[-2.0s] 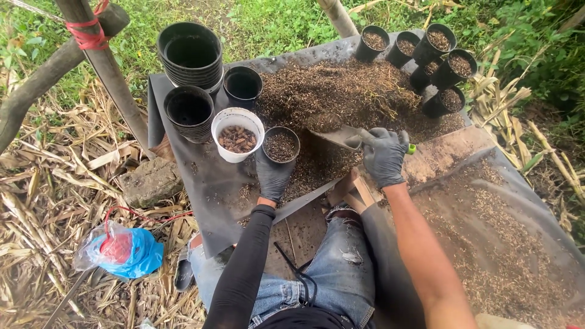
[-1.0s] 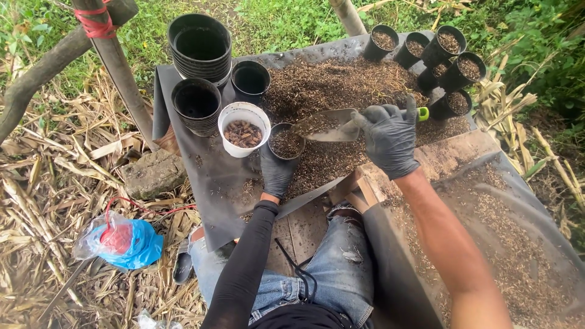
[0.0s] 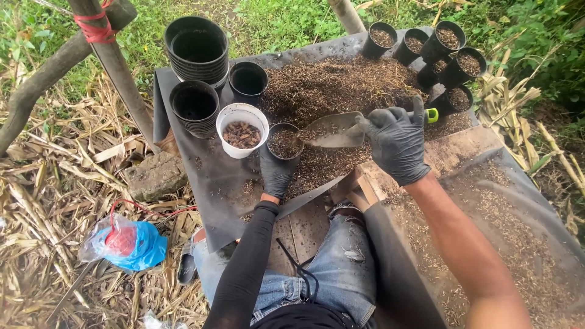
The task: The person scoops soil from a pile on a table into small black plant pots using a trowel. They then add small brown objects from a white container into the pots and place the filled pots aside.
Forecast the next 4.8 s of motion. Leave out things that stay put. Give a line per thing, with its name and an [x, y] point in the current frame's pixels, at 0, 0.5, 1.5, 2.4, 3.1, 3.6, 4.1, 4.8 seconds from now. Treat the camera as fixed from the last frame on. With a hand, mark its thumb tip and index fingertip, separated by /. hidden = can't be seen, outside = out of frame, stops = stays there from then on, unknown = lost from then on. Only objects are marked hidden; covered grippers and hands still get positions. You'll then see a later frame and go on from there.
small black plant pot: [284, 143] [285, 143] [303, 136] [334, 140] [346, 165] [350, 167] [359, 167] [368, 168]
metal trowel with gray and green handle: [362, 128] [367, 117] [360, 159] stops
left hand: [295, 144]/[277, 126] [297, 151]/[276, 130] [316, 150]/[291, 124] [347, 157]/[323, 126] [353, 184]/[324, 150] [352, 188]/[318, 143] [359, 187]/[327, 149] [367, 187]/[331, 150]
right hand: [371, 130]/[358, 119] [373, 116]/[374, 117] [363, 138]/[380, 120] [367, 155]/[363, 129] [371, 167]/[380, 150] [389, 167]/[397, 152] [392, 176]/[397, 154] [401, 183]/[405, 161]

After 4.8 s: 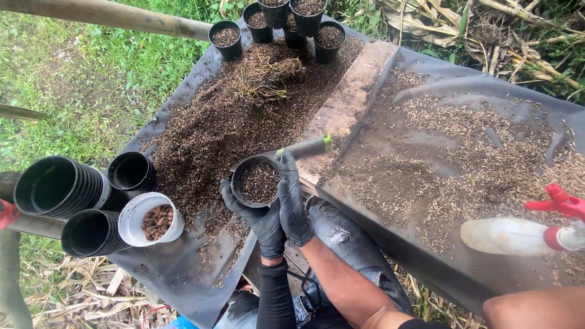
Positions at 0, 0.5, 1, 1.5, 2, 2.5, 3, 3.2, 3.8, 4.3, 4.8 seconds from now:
small black plant pot: [258, 182] [259, 182] [253, 191] [248, 191] [235, 110] [220, 5] [220, 1] [225, 2] [234, 3] [234, 3] [238, 5]
left hand: [279, 191]/[219, 188] [281, 189]/[223, 185] [278, 193]/[220, 192] [278, 193]/[219, 192] [259, 129]/[221, 94] [226, 25]/outside [220, 19]/outside [221, 17]/[210, 3] [225, 18]/[220, 6] [224, 7]/[221, 2] [236, 37]/[229, 14]
right hand: [282, 182]/[285, 151] [282, 181]/[286, 150] [278, 184]/[273, 156] [273, 184]/[270, 159] [248, 109]/[264, 94] [251, 9]/outside [237, 29]/outside [240, 29]/outside [250, 31]/outside outside outside/[251, 11]

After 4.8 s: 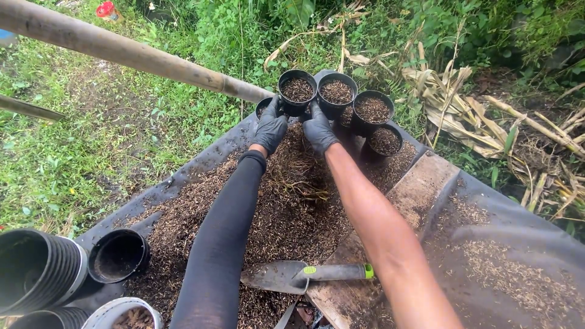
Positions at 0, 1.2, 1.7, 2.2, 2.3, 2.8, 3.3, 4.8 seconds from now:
left hand: [284, 120]/[283, 94] [280, 117]/[280, 90] [280, 118]/[280, 90] [279, 116]/[282, 86] [280, 116]/[282, 87] [280, 117]/[284, 94] [270, 124]/[266, 104] outside
right hand: [315, 90]/[308, 98] [309, 129]/[314, 94] [303, 131]/[309, 94] [303, 124]/[314, 90] [306, 126]/[310, 90] [307, 132]/[314, 90] [306, 139]/[314, 105] [328, 311]/[341, 282]

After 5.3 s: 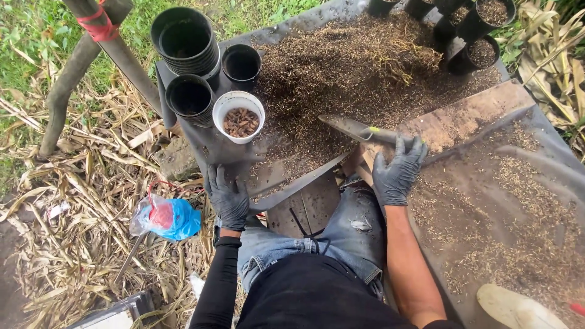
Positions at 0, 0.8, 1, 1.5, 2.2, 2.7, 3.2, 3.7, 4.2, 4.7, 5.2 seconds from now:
metal trowel with gray and green handle: [369, 132] [366, 128] [342, 146] [330, 138] [310, 159] [309, 129] [290, 108] [334, 106] [340, 98] [366, 98] [351, 105]
left hand: [238, 179]/[222, 167] [221, 160]/[205, 144] [222, 160]/[206, 144] [224, 159]/[206, 145] stops
right hand: [380, 156]/[399, 136] [376, 139]/[377, 123] [355, 152]/[350, 142] [336, 143]/[333, 133] [316, 163]/[312, 150] [318, 140]/[316, 125] [288, 114]/[288, 105] [326, 117]/[328, 107] [334, 103]/[331, 102] [358, 101]/[350, 100] [346, 106]/[336, 110]

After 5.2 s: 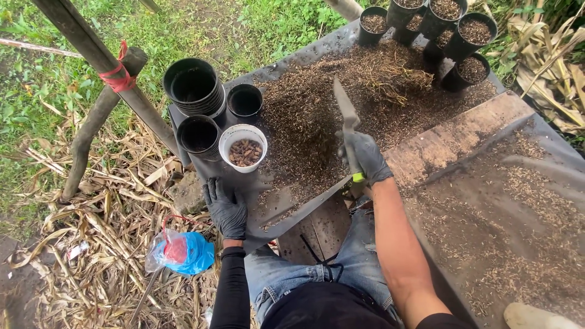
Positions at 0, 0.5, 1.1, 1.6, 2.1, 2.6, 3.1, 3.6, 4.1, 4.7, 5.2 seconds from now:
metal trowel with gray and green handle: [349, 128] [334, 131] [370, 131] [374, 130] [373, 129] [375, 130] [369, 123] [331, 103] [364, 107] [329, 141] [327, 201]
left hand: [236, 189]/[219, 179] [236, 190]/[219, 179] [288, 171]/[282, 156] [284, 163]/[281, 142] [273, 178]/[271, 154] [271, 161]/[275, 154] [257, 152]/[257, 143] [254, 151]/[255, 139] stops
right hand: [344, 130]/[336, 134] [332, 132]/[323, 138] [360, 146]/[360, 143] [366, 149]/[368, 143] [367, 148]/[370, 142] [368, 147]/[370, 141] [362, 141]/[362, 137] [328, 116]/[334, 116] [357, 118]/[359, 123] [327, 161]/[324, 155] [324, 216]/[324, 198]

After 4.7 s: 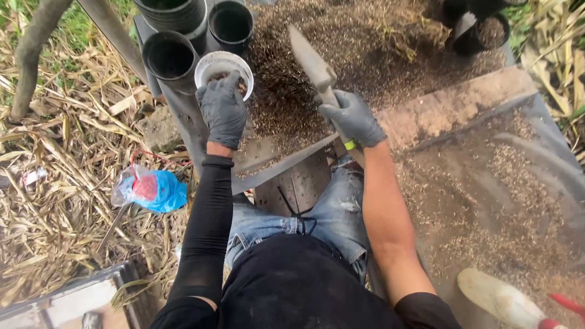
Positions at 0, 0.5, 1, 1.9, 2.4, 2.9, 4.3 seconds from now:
metal trowel with gray and green handle: [325, 89] [312, 156] [323, 117] [318, 135] [318, 131] [304, 137] [349, 99]
right hand: [320, 111]/[317, 105] [307, 171]/[310, 152] [321, 132]/[322, 124] [315, 148]/[318, 139] [319, 143]/[323, 143] [307, 151]/[309, 142] [335, 105]/[338, 103]

